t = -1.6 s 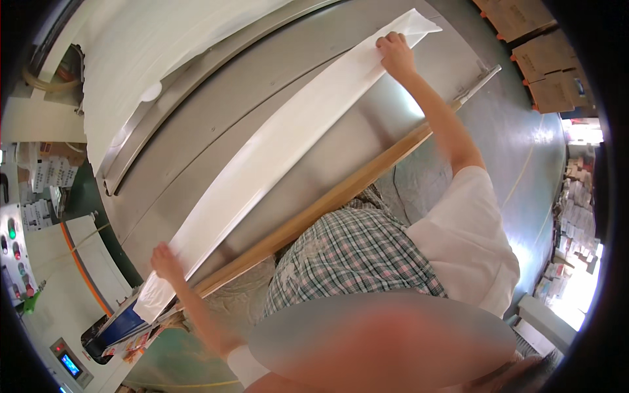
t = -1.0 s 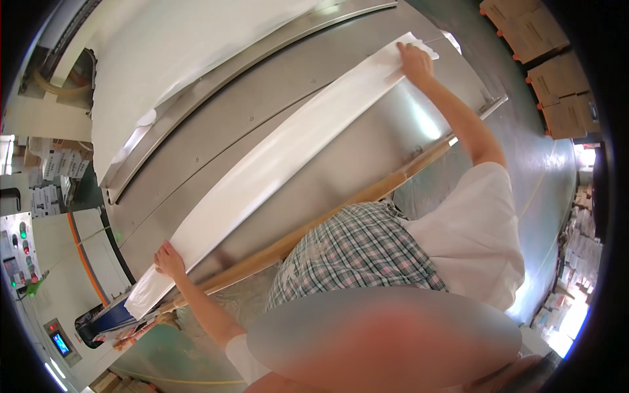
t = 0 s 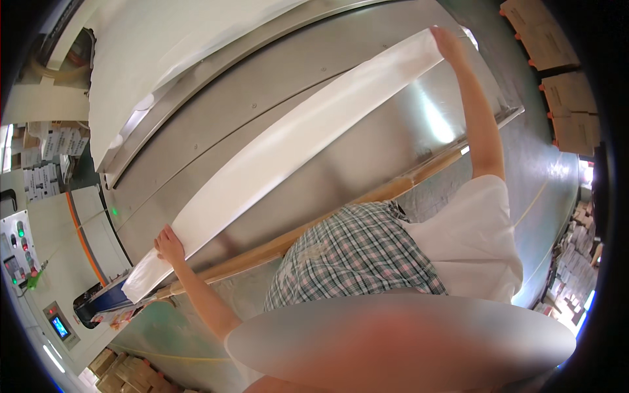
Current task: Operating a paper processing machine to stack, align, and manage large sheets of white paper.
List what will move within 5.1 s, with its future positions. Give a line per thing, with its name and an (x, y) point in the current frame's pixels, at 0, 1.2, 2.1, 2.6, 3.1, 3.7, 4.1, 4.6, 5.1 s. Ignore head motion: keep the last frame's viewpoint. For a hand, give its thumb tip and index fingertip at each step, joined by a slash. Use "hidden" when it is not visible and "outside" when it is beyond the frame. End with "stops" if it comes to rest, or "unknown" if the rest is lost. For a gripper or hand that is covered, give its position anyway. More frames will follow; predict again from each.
long stack of folded white paper: (278, 152) (212, 249) (64, 308) stops
long stack of folded white paper: hidden hidden hidden hidden hidden hidden hidden (129, 44) (158, 29)
left hand: (168, 226)/(165, 229) (205, 261)/(189, 257) (206, 313)/(187, 302) (100, 207)/(100, 202) (69, 135)/(73, 136) (71, 147)/(78, 142) (76, 117)/(83, 118) (112, 113)/(100, 90) (106, 128)/(91, 104)
right hand: (428, 35)/(433, 30) (350, 168)/(341, 150) (193, 228)/(192, 213) (261, 93)/(254, 73) (272, 100)/(265, 78) (270, 100)/(261, 78) (266, 101)/(258, 80) (224, 78)/(215, 68) (124, 45)/(137, 28)

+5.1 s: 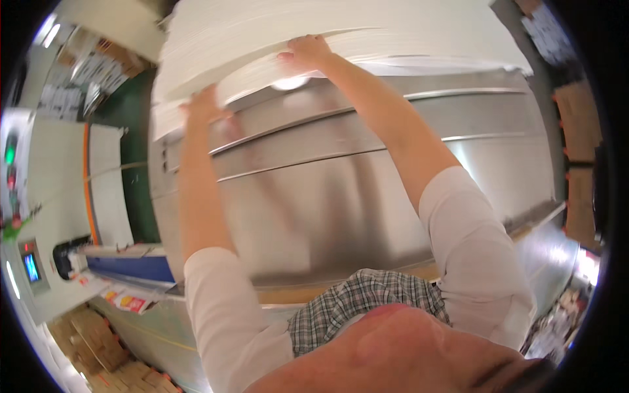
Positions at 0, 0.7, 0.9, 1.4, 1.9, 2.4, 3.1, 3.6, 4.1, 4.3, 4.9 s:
long stack of folded white paper: (314, 61) (387, 64) (391, 61) (401, 64) (428, 116) (409, 225) (400, 191) (378, 183) (362, 193) (335, 187) (282, 220)
left hand: (224, 116)/(212, 83) (190, 133)/(190, 104) (185, 134)/(185, 107) (178, 124)/(171, 100) (169, 176)/(151, 153) (217, 270)/(206, 256) (206, 222)/(214, 212) (344, 217)/(347, 206) (287, 231)/(279, 222) (229, 235)/(222, 230) (246, 252)/(239, 240)
right hand: (282, 56)/(292, 44) (503, 76)/(482, 50) (509, 79)/(496, 53) (511, 64)/(510, 52) (543, 114)/(543, 100) (518, 193)/(520, 180) (526, 163)/(512, 154) (485, 129)/(478, 130) (416, 169)/(412, 166) (365, 161)/(364, 155) (256, 206)/(258, 202)

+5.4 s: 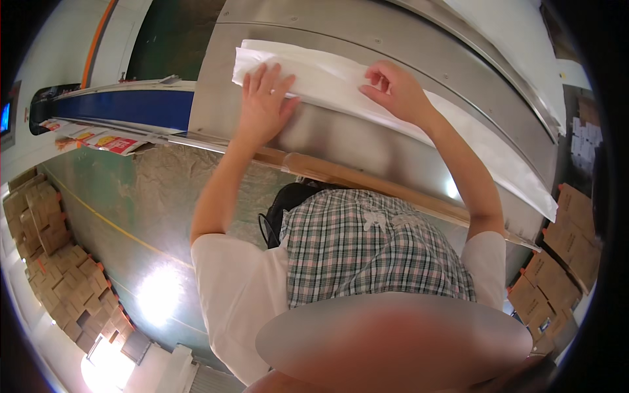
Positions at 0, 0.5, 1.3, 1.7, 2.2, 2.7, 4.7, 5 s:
long stack of folded white paper: (403, 100) (399, 105) (425, 117) (409, 133) (461, 142) (496, 157) (291, 106) (202, 103)
left hand: (297, 101)/(295, 78) (313, 117)/(314, 93) (313, 43)/(302, 47) (210, 78)/(204, 85) (352, 82)/(329, 75) (406, 98)/(382, 88) (412, 151)/(411, 139) (387, 153)/(388, 144)
right hand: (364, 91)/(372, 80) (315, 88)/(319, 83) (328, 102)/(322, 92) (478, 158)/(482, 150) (527, 181)/(531, 174) (551, 194)/(553, 190) (414, 120)/(406, 122) (434, 97)/(432, 92)

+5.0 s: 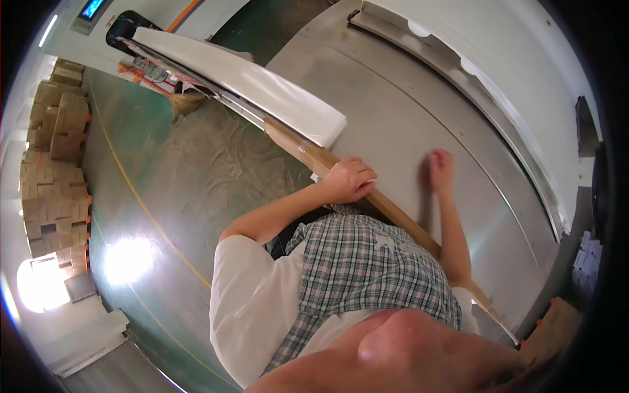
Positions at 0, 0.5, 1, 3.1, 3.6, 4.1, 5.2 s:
right hand: (435, 160)/(436, 156) (488, 201)/(495, 199) (487, 202)/(494, 200) (487, 201)/(494, 198) (487, 200)/(495, 198) (486, 203)/(494, 201) (488, 208)/(497, 204)

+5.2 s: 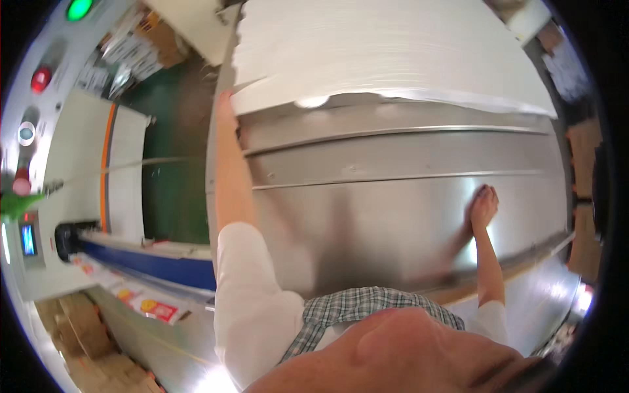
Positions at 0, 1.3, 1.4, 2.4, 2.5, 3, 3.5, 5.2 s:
long stack of folded white paper: (378, 86) (391, 87) (399, 86) (462, 93) (461, 94) (493, 89) (516, 169) (455, 221)
left hand: (226, 93)/(231, 92) (329, 126)/(316, 91) (321, 126)/(306, 88) (256, 147)/(251, 111) (258, 145)/(252, 113) (233, 114)/(217, 85) (252, 216)/(232, 188) (343, 220)/(346, 204)
right hand: (483, 197)/(488, 186) (333, 90)/(334, 78) (370, 79)/(374, 72) (538, 114)/(529, 93) (537, 112)/(531, 92) (557, 105)/(559, 93) (566, 174)/(570, 158) (557, 191)/(555, 183)

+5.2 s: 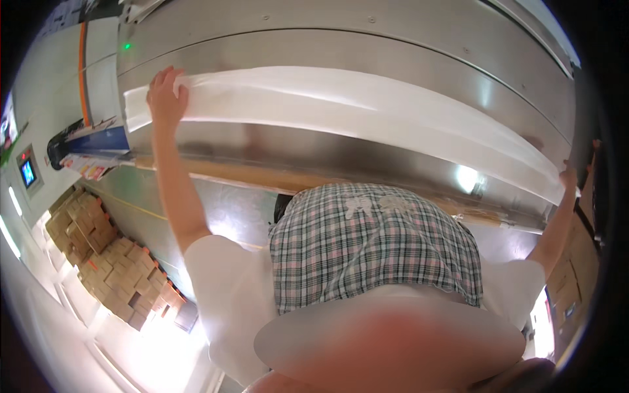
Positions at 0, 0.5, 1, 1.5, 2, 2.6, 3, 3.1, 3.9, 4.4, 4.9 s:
long stack of folded white paper: (364, 106) (335, 96) (269, 88) (229, 93) (225, 91) (233, 91) (319, 94) (319, 101) (404, 102) (396, 96) (389, 99)
left hand: (165, 87)/(172, 71) (291, 140)/(290, 120) (195, 108)/(185, 93) (114, 89)/(117, 80) (157, 73)/(161, 75) (122, 99)/(124, 86) (148, 81)/(149, 85) (140, 98)/(142, 99) (198, 85)/(188, 76) (230, 78)/(217, 75) (193, 95)/(185, 91)
right hand: (539, 160)/(540, 149) (382, 82)/(385, 65) (324, 114)/(307, 104) (159, 112)/(139, 111) (145, 143)/(140, 138) (138, 127)/(127, 124) (204, 111)/(193, 101) (238, 122)/(226, 109) (538, 147)/(540, 142) (547, 117)/(547, 117) (536, 117)/(533, 116)

